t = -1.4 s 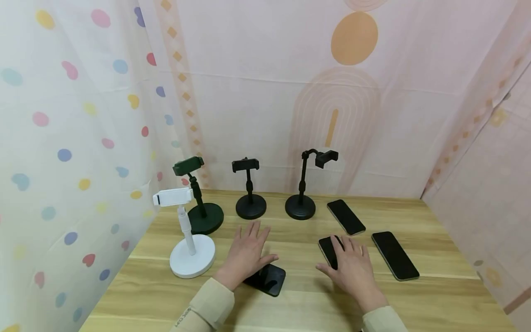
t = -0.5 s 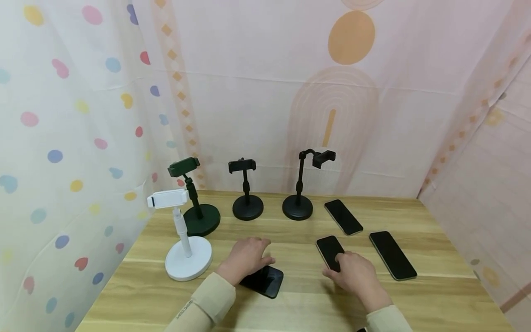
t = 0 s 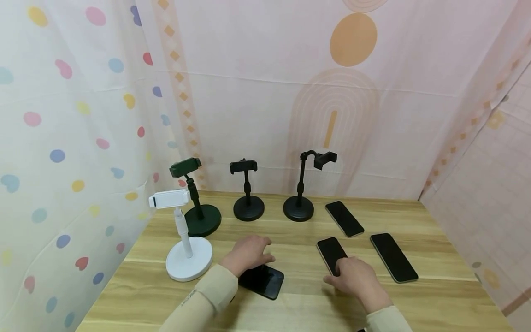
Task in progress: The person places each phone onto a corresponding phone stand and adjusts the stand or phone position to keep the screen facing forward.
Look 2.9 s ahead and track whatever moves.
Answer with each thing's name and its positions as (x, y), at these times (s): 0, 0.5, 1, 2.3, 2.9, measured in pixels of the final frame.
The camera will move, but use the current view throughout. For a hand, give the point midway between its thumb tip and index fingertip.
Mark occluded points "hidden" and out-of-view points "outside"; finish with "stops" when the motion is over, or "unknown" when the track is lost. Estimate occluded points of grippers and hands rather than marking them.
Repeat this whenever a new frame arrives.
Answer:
left hand: (260, 250) (266, 241) (270, 227) (286, 186) (293, 177)

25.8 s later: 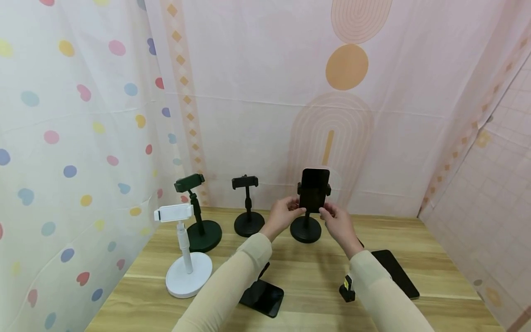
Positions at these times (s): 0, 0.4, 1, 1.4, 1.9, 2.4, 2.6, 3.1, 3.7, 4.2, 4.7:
left hand: (292, 204) (291, 209) (290, 213) (287, 214) (278, 217) (266, 219) (259, 219) (247, 214) (237, 199) (239, 193) (241, 195)
right hand: (308, 205) (307, 211) (310, 218) (312, 225) (311, 233) (306, 246) (303, 252) (307, 268) (311, 279) stops

